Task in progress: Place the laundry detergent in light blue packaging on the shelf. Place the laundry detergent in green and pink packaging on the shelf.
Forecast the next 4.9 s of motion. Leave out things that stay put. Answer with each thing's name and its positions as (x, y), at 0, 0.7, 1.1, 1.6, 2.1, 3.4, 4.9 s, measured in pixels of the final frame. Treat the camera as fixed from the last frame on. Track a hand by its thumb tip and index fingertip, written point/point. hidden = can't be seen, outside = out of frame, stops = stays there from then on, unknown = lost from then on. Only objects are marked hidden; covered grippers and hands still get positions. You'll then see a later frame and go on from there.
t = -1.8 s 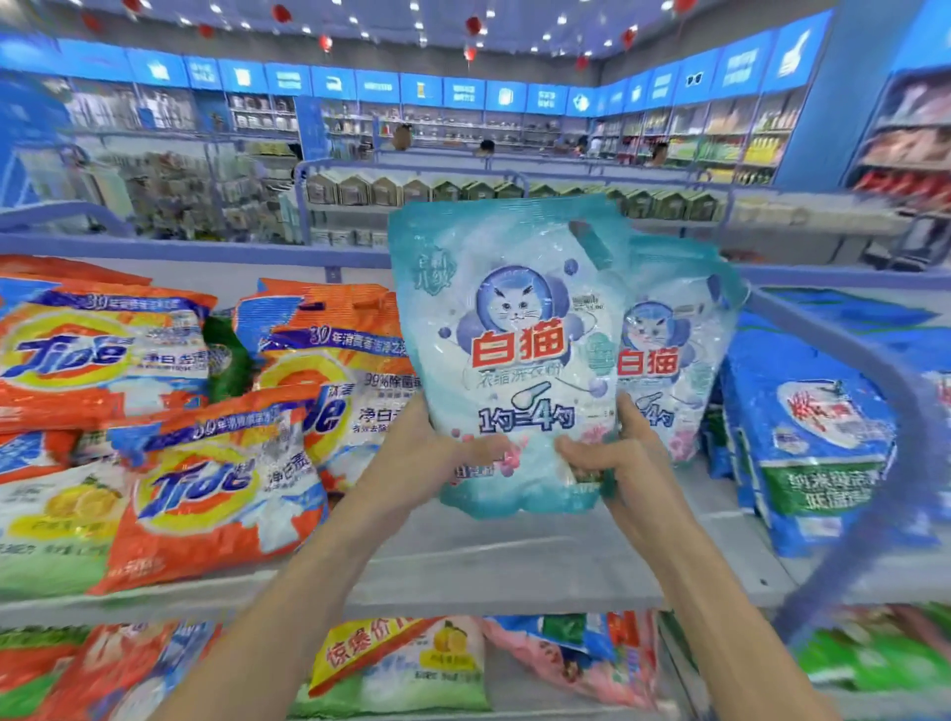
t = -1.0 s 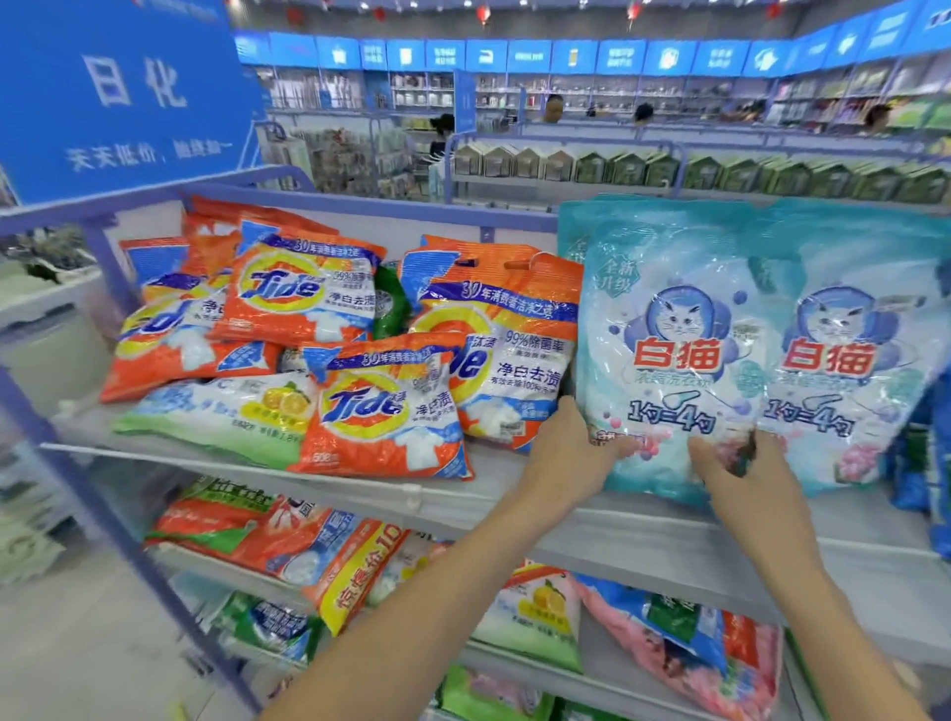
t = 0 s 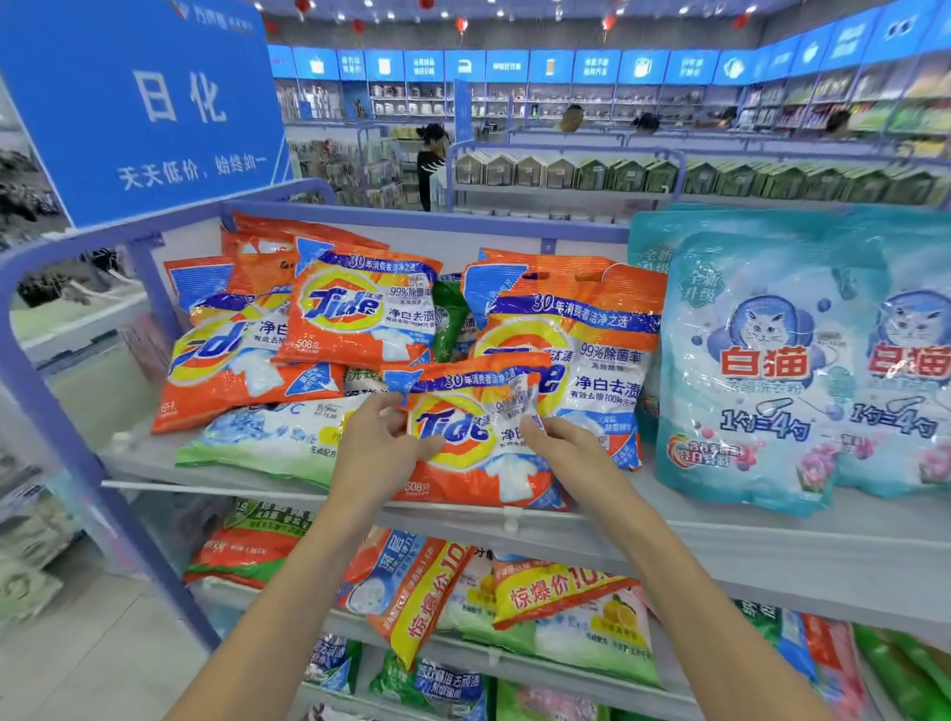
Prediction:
small orange Tide detergent bag: (475, 431) (566, 436) stops
blue Diao detergent bag: (773, 632) (773, 632) (773, 632) (773, 632) (773, 632) (773, 632) outside
left hand: (444, 437)/(408, 396) (515, 428)/(495, 409) (405, 446)/(399, 419) (283, 428)/(272, 407) (270, 457)/(251, 411) outside/(546, 659) outside/(691, 708)
right hand: (522, 414)/(516, 431) (627, 431)/(627, 426) (566, 444)/(578, 395) (386, 446)/(414, 421) (366, 466)/(393, 467) (687, 708)/(732, 662) outside

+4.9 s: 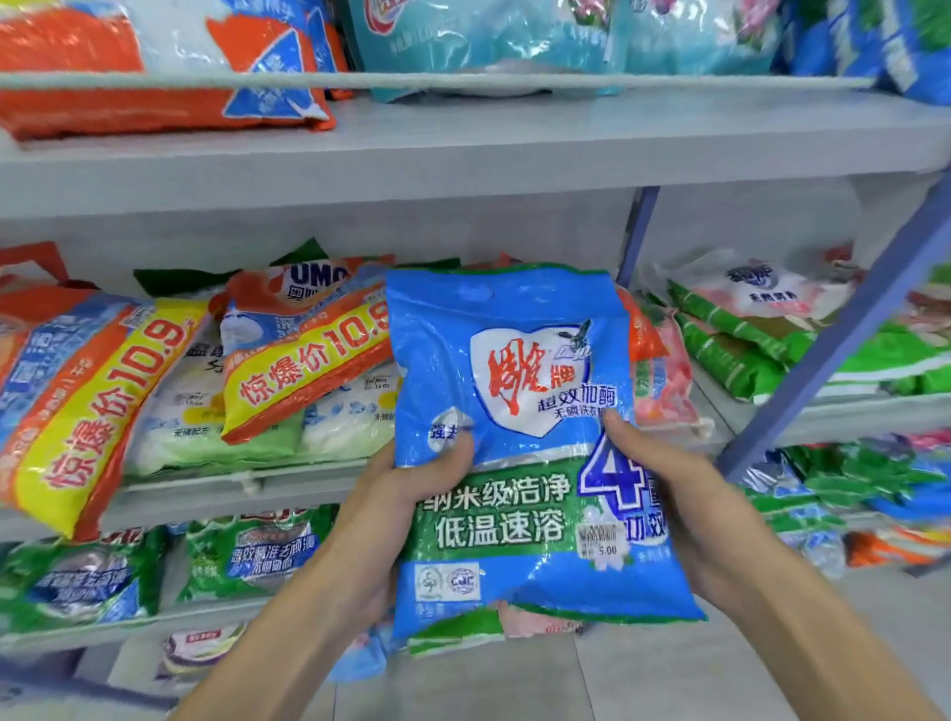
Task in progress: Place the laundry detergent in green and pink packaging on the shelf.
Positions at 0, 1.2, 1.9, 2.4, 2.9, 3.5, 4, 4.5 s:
blue Diao detergent bag: (523, 446) outside outside outside outside outside stops
left hand: (487, 448)/(487, 438) outside outside outside outside outside outside outside
right hand: (590, 432)/(557, 452) outside outside outside outside outside outside outside

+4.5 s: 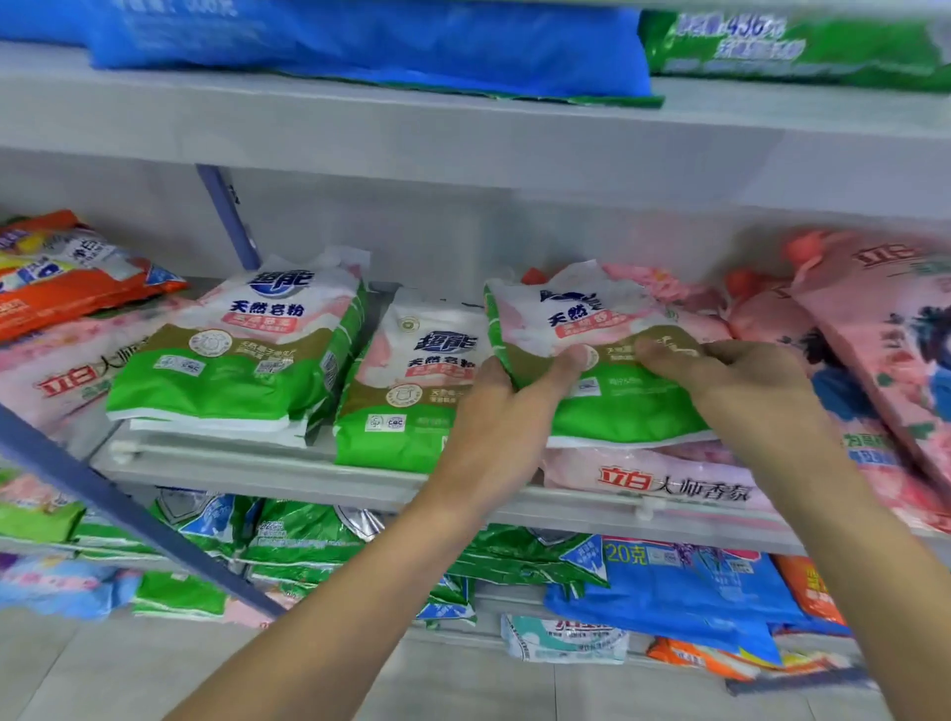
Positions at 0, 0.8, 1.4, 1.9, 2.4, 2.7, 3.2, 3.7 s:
green and pink soap powder bag: (597, 357) (429, 369) (428, 368) (445, 356) (471, 340) stops
left hand: (582, 353)/(576, 373) (392, 362)/(365, 347) (346, 409)/(288, 338) (356, 376)/(339, 326) (190, 490)/(205, 433) outside outside outside
right hand: (640, 340)/(656, 379) (479, 363)/(498, 319) (434, 414)/(471, 375) (464, 368)/(467, 357) (345, 485)/(412, 432) (168, 593)/(235, 509) outside outside

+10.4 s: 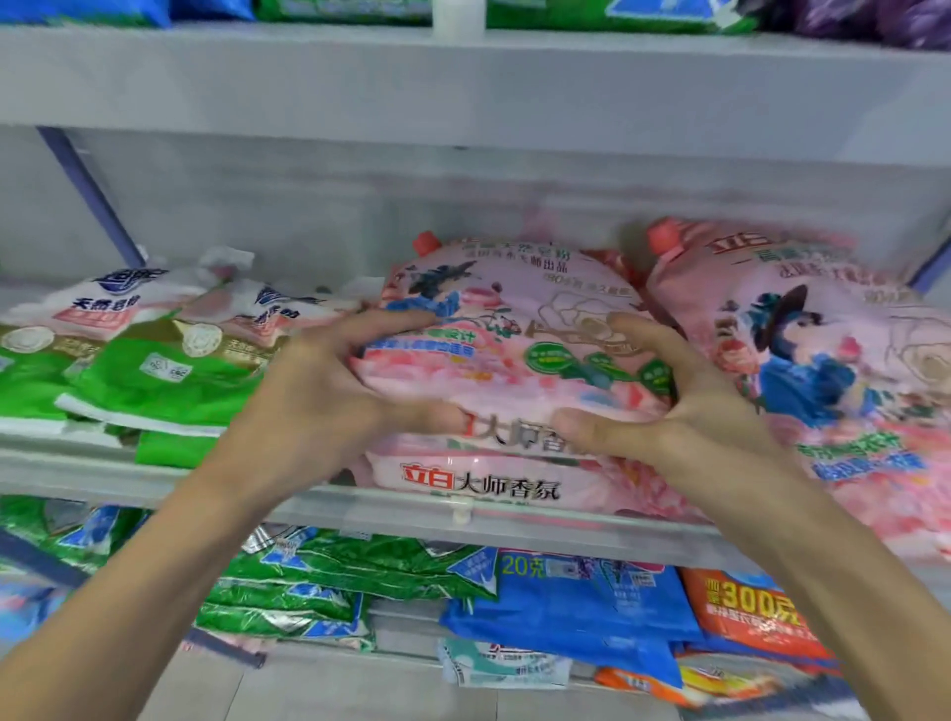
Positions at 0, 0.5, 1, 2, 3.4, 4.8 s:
pink floral Liby soap powder pouch: (817, 372) (817, 372) (865, 398) (763, 365) (730, 347) (730, 347)
left hand: (477, 442)/(453, 317) (443, 392)/(418, 345) (947, 461)/(792, 441) (669, 481)/(709, 418) outside outside
right hand: (542, 435)/(587, 318) (587, 403)/(592, 355) outside (941, 429)/(940, 399) outside unknown

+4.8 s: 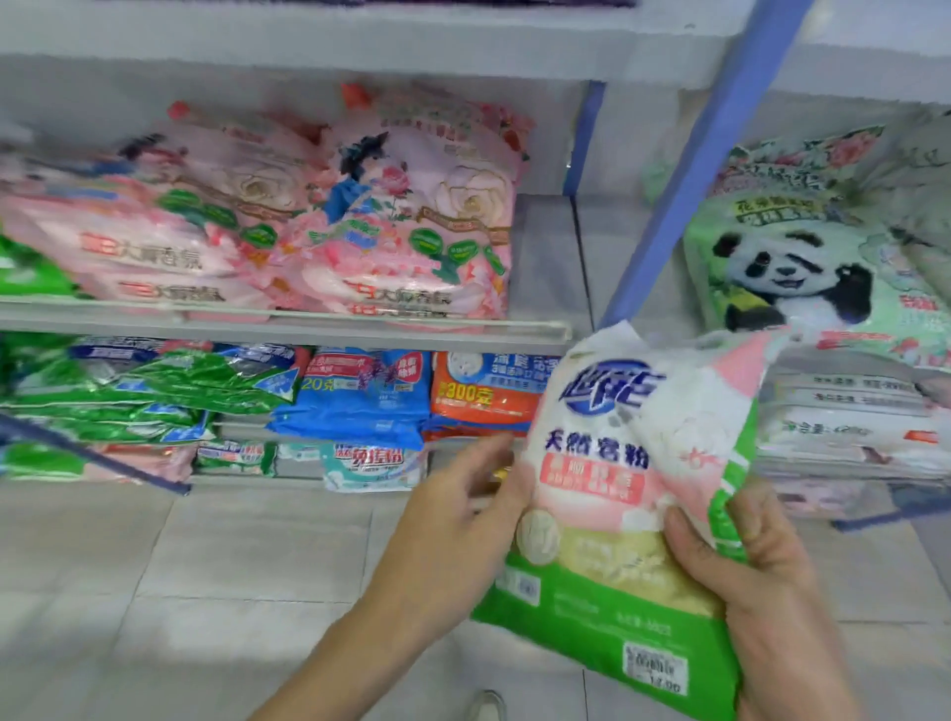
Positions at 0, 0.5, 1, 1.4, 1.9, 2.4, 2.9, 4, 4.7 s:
green and pink soap powder bag: (632, 513) (145, 510) outside outside outside outside outside outside outside
left hand: (537, 464)/(561, 442) (89, 509)/(141, 441) outside outside outside outside outside outside outside
right hand: (650, 530)/(725, 539) (195, 512)/(254, 402) outside outside outside outside outside/(9, 205) outside outside

